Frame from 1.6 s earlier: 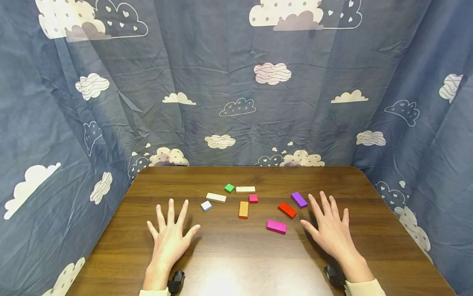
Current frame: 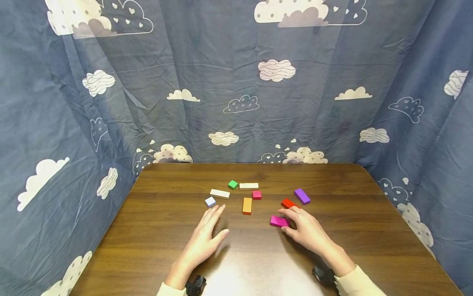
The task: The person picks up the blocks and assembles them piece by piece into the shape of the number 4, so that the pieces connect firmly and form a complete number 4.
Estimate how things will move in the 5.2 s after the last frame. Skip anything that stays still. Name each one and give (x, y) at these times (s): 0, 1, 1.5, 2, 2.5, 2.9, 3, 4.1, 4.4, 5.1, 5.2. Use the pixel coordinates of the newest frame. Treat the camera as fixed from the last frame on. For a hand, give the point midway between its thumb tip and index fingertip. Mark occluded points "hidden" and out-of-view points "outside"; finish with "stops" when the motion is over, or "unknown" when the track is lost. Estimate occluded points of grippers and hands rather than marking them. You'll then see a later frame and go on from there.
magenta rectangular block: (279, 222) (274, 224) (265, 228) (258, 236) (256, 240) (256, 246) stops
left hand: (233, 217) (241, 225) (246, 228) (255, 236) (257, 237) (259, 240) (259, 241) (257, 244) stops
right hand: (286, 219) (282, 223) (273, 227) (266, 234) (262, 239) (262, 244) stops

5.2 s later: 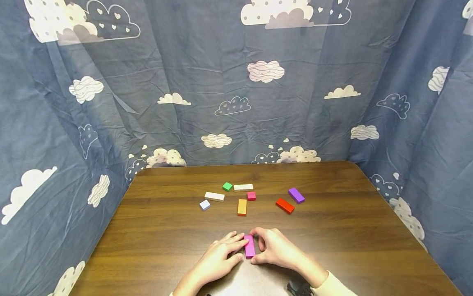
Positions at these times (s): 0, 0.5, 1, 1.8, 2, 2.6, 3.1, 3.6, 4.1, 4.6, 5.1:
red rectangular block: (285, 206) (285, 206) (285, 206) (284, 208) (284, 208) (282, 210) (272, 212) (261, 217) (253, 223) (250, 225) (249, 227)
left hand: (253, 246) (253, 247) (253, 248) (253, 255) stops
right hand: (257, 247) (266, 229) (283, 209) (290, 207) (290, 207) (288, 210) (278, 212) (267, 217) (260, 224) stops

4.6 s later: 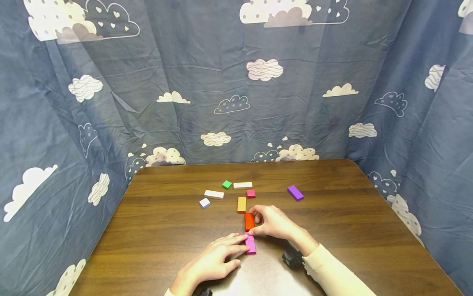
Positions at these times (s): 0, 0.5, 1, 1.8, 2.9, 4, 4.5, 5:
left hand: (251, 253) (251, 253) (251, 253) (251, 253) (258, 237) stops
right hand: (256, 223) (256, 221) (255, 221) (255, 221) (261, 192) (257, 192) (258, 194) (260, 199)

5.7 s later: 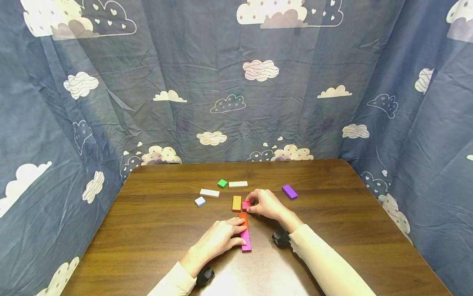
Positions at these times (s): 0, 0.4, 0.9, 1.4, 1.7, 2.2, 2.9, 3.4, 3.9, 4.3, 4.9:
right hand: (253, 206) (250, 207) (248, 207) (247, 207) (247, 207) (247, 207) (248, 207) (254, 196) (273, 187) (288, 183) (295, 187)

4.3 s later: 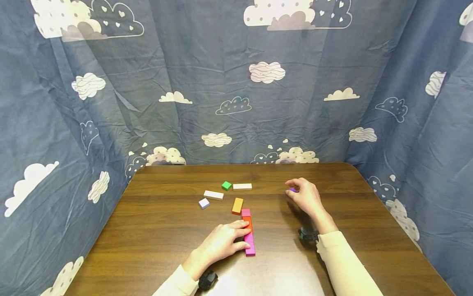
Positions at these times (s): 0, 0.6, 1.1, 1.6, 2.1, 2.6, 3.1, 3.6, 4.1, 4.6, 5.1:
purple rectangular block: (293, 191) (293, 191) (295, 195) (295, 195) (294, 195) (292, 194) (287, 195) (280, 196) (273, 198) (267, 205) (261, 210)
right hand: (293, 187) (300, 191) (299, 193) (300, 193) (299, 193) (297, 193) (292, 194) (285, 195) (278, 197) (273, 204) (267, 209)

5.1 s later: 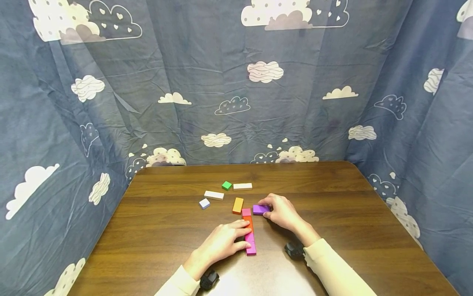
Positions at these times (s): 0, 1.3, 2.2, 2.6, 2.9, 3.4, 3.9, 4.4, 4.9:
right hand: (267, 208) (265, 210) (265, 211) (266, 209) (268, 203) (266, 192) (262, 184) (258, 184) (255, 186)

